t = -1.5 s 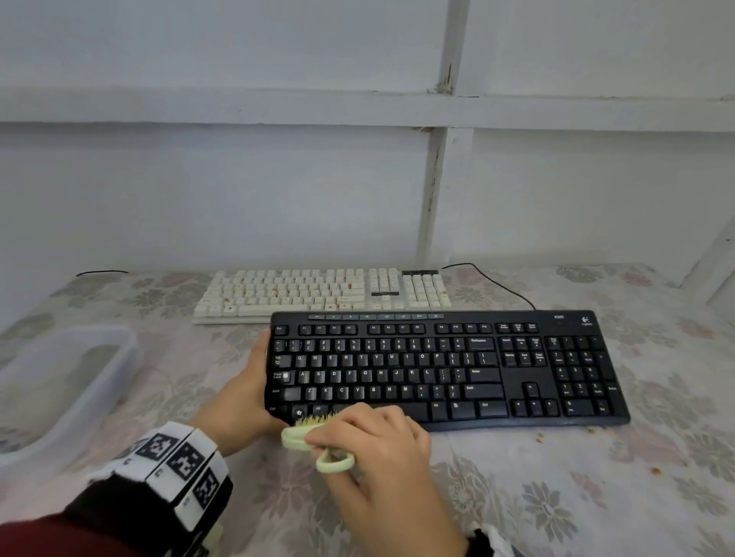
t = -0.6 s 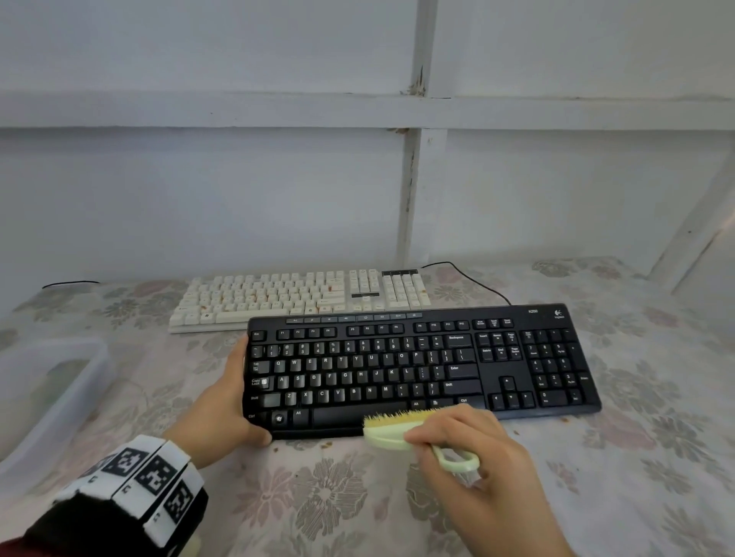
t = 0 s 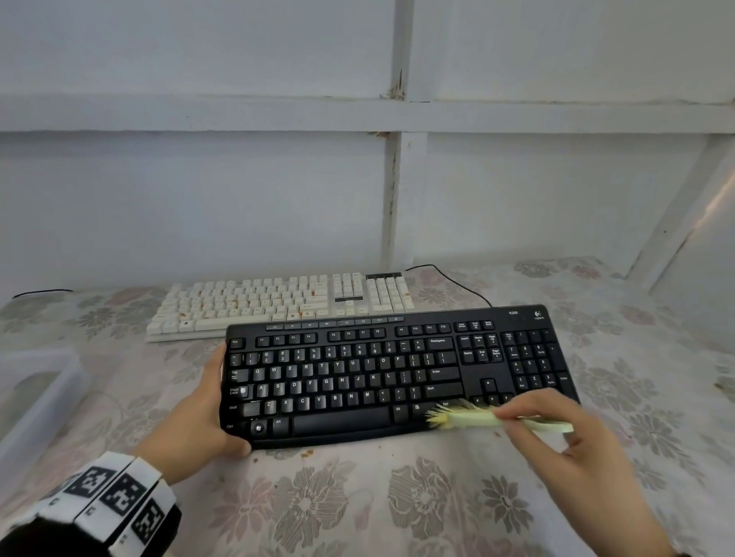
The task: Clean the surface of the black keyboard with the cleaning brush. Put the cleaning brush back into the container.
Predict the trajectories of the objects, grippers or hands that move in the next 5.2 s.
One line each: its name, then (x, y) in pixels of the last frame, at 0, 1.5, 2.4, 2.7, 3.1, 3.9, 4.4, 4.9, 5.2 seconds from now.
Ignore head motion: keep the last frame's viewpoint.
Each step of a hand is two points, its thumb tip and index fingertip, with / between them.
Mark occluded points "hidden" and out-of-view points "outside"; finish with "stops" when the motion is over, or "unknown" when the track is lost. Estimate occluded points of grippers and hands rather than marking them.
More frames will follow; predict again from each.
green brush with yellow bristles: (473, 417) (588, 403) (559, 417) (532, 426) (505, 456) (293, 368) (76, 378) (62, 434) (54, 440)
left hand: (247, 448)/(243, 337) (247, 447)/(246, 339) (245, 453)/(262, 386) (248, 445)/(254, 392) (253, 438)/(262, 385) outside outside outside outside
right hand: (499, 431)/(495, 434) (643, 407)/(634, 396) (600, 414)/(590, 405) (623, 464)/(566, 421) (651, 507)/(516, 407) (198, 304)/(192, 311) outside outside (11, 361)/(5, 362)

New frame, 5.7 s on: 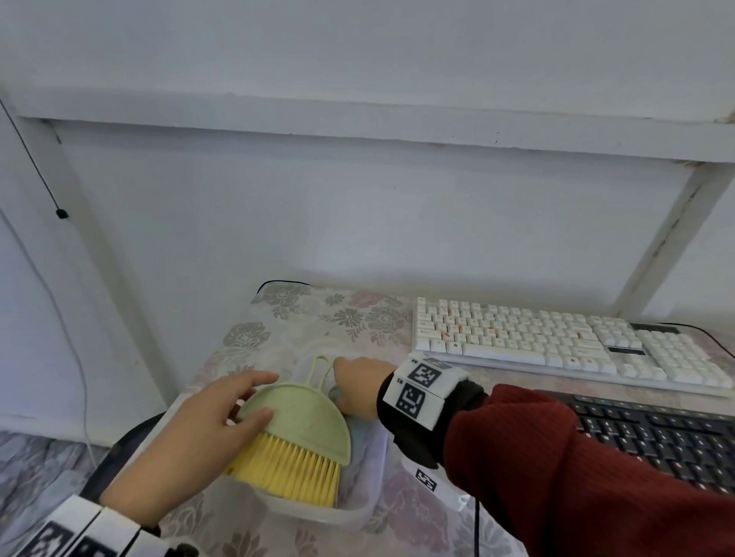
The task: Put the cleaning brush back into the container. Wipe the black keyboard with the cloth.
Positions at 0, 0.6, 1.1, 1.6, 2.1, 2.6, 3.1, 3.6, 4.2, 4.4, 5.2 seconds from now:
green brush with yellow bristles: (294, 434) (299, 429) (300, 436) (280, 422) stops
rolled gray cloth: (358, 439) (364, 389) (459, 354) (712, 428) (729, 441) outside (675, 425) (601, 423) outside outside (593, 424)
left hand: (273, 405)/(288, 379) (279, 403)/(295, 377) (299, 418)/(310, 391) (514, 417)/(523, 382) (660, 484)/(584, 395) outside/(562, 398) (648, 522)/(572, 402) (644, 521)/(573, 396) (643, 525)/(567, 400) (640, 524)/(563, 399) (636, 524)/(571, 406)
right hand: (334, 385)/(343, 383) (375, 332)/(363, 340) (482, 305)/(458, 296) (722, 378)/(686, 370) (734, 401)/(699, 374) (707, 430)/(716, 424) (632, 387)/(667, 408) (586, 387)/(565, 374) outside outside (582, 387)/(565, 383)

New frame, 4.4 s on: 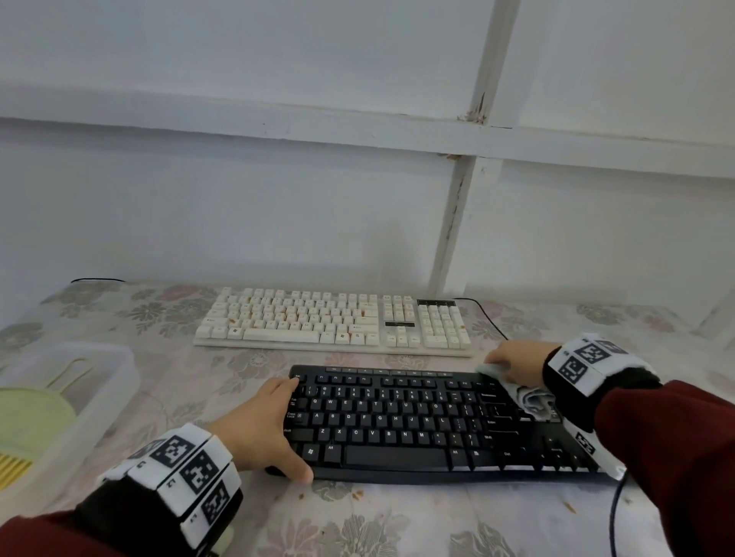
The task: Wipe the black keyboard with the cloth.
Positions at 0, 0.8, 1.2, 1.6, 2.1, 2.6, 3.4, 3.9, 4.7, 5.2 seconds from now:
rolled gray cloth: (526, 394) (345, 391) (457, 383) (578, 377) (581, 392) (582, 397) (337, 385) (415, 393) (319, 393) (428, 397)
left hand: (319, 472)/(306, 370) (318, 472)/(313, 376) (318, 472)/(307, 370) (325, 486)/(306, 370) (321, 485)/(306, 367) (312, 480)/(315, 382) (314, 478)/(303, 382) (312, 479)/(310, 388) (314, 473)/(309, 377) (312, 477)/(313, 384)
right hand: (485, 365)/(504, 378) (332, 358)/(332, 356) (429, 361)/(430, 362) (542, 360)/(550, 361) (554, 364)/(537, 362) (542, 366)/(541, 363) (313, 358)/(302, 351) (386, 366)/(388, 362) (299, 357)/(306, 358) (403, 361)/(417, 373)

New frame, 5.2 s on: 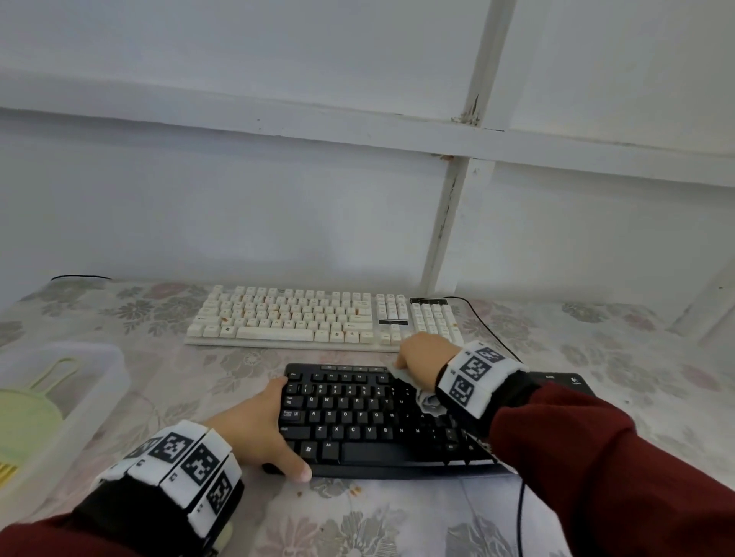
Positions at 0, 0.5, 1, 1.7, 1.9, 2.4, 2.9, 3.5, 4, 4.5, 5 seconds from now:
rolled gray cloth: (423, 394) (517, 384) (559, 402) (525, 404) (583, 405) (385, 389) (328, 413) (434, 408) (316, 410) (429, 411) (317, 409)
right hand: (398, 358)/(411, 370) (493, 358)/(475, 355) (539, 372)/(531, 373) (505, 367)/(518, 379) (561, 373)/(568, 380) (352, 359)/(361, 373) (319, 367)/(318, 377) (423, 371)/(431, 387) (304, 368)/(301, 375) (420, 380)/(416, 384) (302, 366)/(302, 377)

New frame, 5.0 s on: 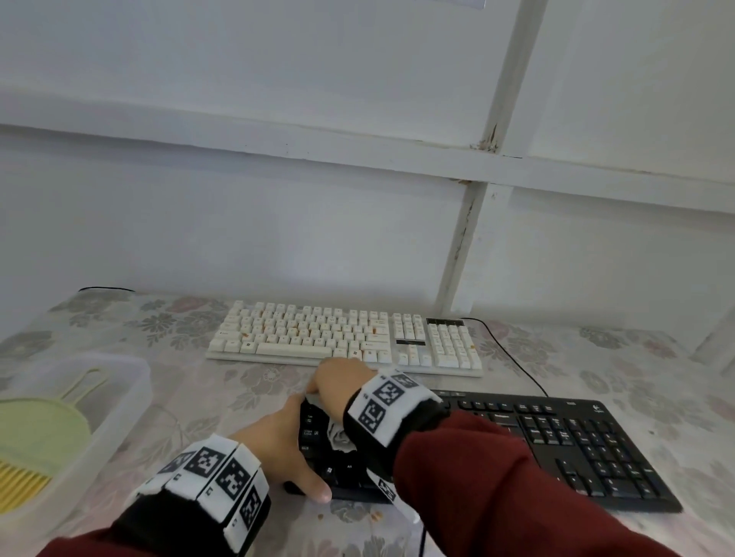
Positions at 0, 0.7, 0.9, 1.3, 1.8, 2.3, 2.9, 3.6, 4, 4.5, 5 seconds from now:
rolled gray cloth: (336, 428) (478, 424) (501, 427) (533, 440) (558, 440) (582, 426) (533, 439) (588, 439) (501, 437) (618, 441) (385, 437)
left hand: (331, 491)/(322, 394) (329, 497)/(322, 403) (331, 498)/(322, 401) (338, 511)/(325, 399) (333, 508)/(318, 398) (338, 509)/(317, 398) (330, 496)/(316, 396) (331, 502)/(316, 400) (330, 497)/(317, 399) (332, 506)/(317, 401) (333, 503)/(318, 399)
right hand: (323, 385)/(322, 396) (461, 392)/(456, 413) (481, 393)/(464, 402) (519, 404)/(523, 415) (543, 405)/(548, 424) (550, 394)/(557, 409) (516, 402)/(506, 407) (559, 389)/(565, 407) (494, 404)/(496, 415) (602, 408)/(618, 415) (350, 396)/(351, 413)

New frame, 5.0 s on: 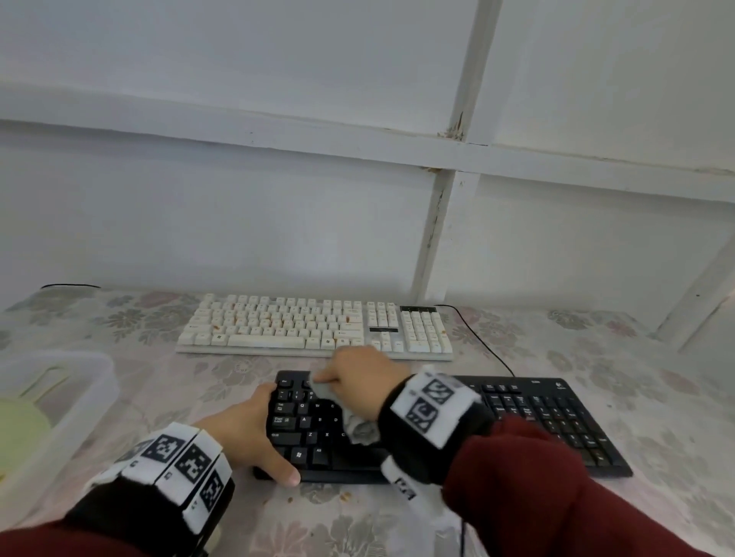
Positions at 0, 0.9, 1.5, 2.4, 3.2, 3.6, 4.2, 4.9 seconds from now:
rolled gray cloth: (354, 420) (382, 424) (320, 449) (331, 449) (447, 418) (464, 418) (482, 429) (463, 430)
right hand: (319, 382)/(320, 398) (383, 400)/(376, 398) (311, 396)/(310, 396) (320, 401)/(320, 398) (453, 400)/(447, 412) (439, 380)/(451, 398) (468, 391)/(477, 408) (445, 397)/(459, 410)

